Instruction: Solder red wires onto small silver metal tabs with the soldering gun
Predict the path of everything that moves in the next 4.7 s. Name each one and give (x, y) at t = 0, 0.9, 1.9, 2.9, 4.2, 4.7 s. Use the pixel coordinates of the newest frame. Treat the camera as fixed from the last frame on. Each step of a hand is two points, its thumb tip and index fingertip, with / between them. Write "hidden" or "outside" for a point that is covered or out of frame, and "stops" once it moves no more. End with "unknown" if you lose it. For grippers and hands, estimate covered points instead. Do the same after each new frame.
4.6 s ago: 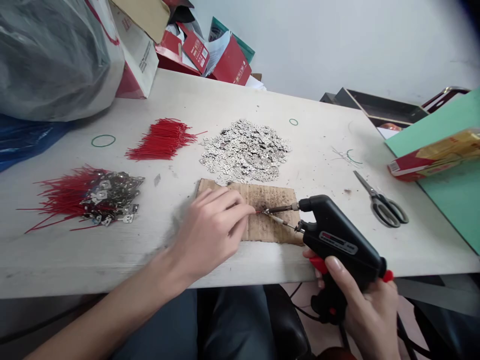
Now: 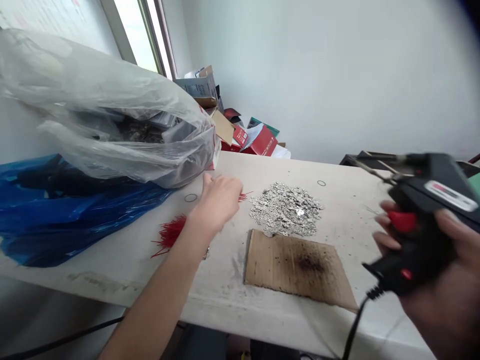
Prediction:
black soldering gun: hidden (352, 192) (337, 192) (339, 192) (335, 195) (332, 196)
left hand: (232, 200)/(238, 201) (225, 204)/(229, 207) (312, 219)/(307, 212) (317, 219)/(313, 219) (317, 216)/(307, 227) (308, 219)/(307, 221)

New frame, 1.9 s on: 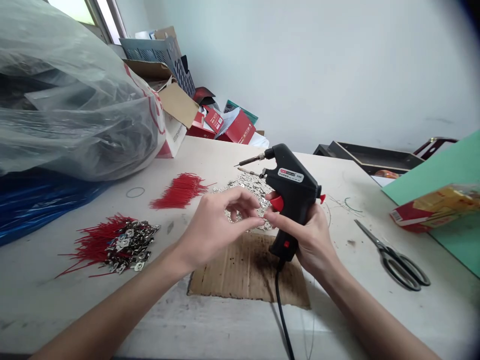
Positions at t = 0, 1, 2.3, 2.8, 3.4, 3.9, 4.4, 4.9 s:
left hand: (265, 218)/(260, 211) (269, 220)/(265, 219) (268, 216)/(259, 228) (262, 218)/(261, 220) (247, 258)/(245, 261) (246, 264)/(244, 268) (243, 259)/(245, 260) (247, 257)/(254, 263)
right hand: (267, 211)/(273, 195) (270, 209)/(278, 192) (269, 210)/(273, 199) (266, 213)/(272, 199) (285, 196)/(288, 193) (285, 197)/(286, 195) (284, 197)/(286, 194) (283, 197)/(282, 194)

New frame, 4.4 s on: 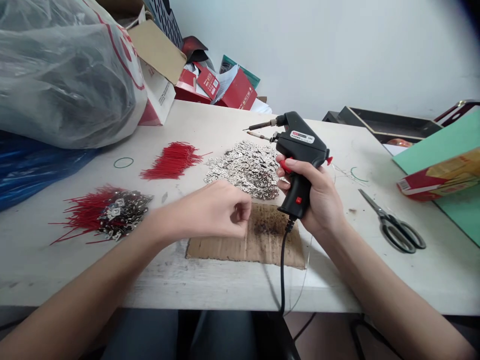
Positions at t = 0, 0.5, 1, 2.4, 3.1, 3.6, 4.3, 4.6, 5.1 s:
black soldering gun: (302, 149) (302, 149) (301, 149) (327, 143) (325, 142) (323, 142) stops
left hand: (239, 226)/(241, 227) (243, 225)/(250, 230) (246, 220)/(249, 225) (248, 184)/(244, 190) (261, 223)/(258, 225) (266, 228)/(262, 227) (264, 228)/(258, 226) (267, 230)/(265, 226) (269, 231)/(284, 224)
right hand: (285, 160)/(287, 158) (284, 160)/(283, 158) (285, 160)/(283, 157) (311, 146)/(309, 146) stops

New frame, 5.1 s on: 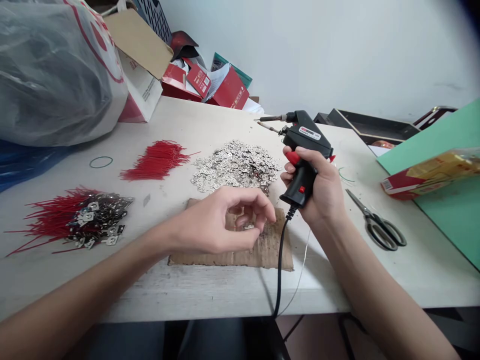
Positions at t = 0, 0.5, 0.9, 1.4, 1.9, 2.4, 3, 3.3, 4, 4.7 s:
black soldering gun: (308, 144) (308, 144) (307, 145) (305, 145) (335, 129) (343, 250) (324, 262) (325, 264) stops
thin red wire: (239, 228) (239, 228) (239, 228) (238, 227) (238, 227) (220, 212) (234, 222) stops
left hand: (255, 235)/(271, 227) (262, 234)/(269, 228) (267, 234)/(267, 229) (230, 223)/(226, 222) (220, 226)/(219, 231) (203, 212)/(203, 215) (215, 224)/(225, 234) (218, 223)/(229, 235) stops
right hand: (297, 148)/(294, 149) (297, 147)/(294, 149) (297, 147)/(294, 149) (296, 148)/(292, 149) (317, 144)/(315, 142) (318, 263)/(315, 253) (309, 279)/(302, 273) (309, 273)/(302, 271) (306, 273)/(300, 270) (306, 274)/(306, 273)

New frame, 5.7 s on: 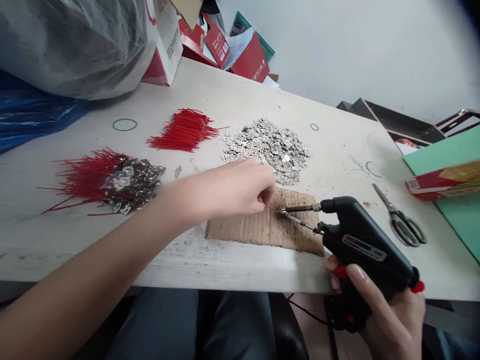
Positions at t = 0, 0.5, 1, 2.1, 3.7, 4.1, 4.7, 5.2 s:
left hand: (258, 202)/(265, 213) (257, 203)/(264, 214) (256, 201)/(261, 213) (256, 201)/(260, 214) (259, 204)/(254, 212) (259, 204)/(256, 212) stops

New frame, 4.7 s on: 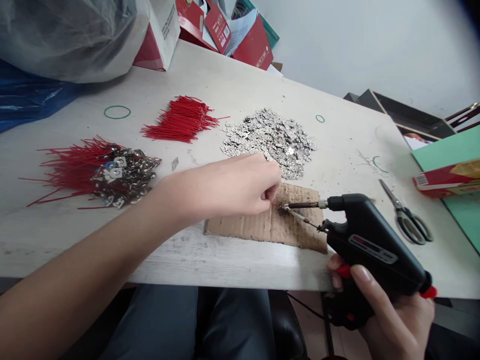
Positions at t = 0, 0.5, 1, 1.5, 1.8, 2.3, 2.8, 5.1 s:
thin red wire: (281, 200) (281, 200) (282, 199) (283, 200) (283, 200) (284, 200) (284, 200) (49, 158)
left hand: (261, 199)/(258, 208) (263, 200)/(260, 210) (264, 201)/(262, 212) (264, 201)/(262, 213) (264, 201)/(263, 212) (265, 203)/(263, 214) (262, 202)/(258, 211) (36, 162)/(49, 173)

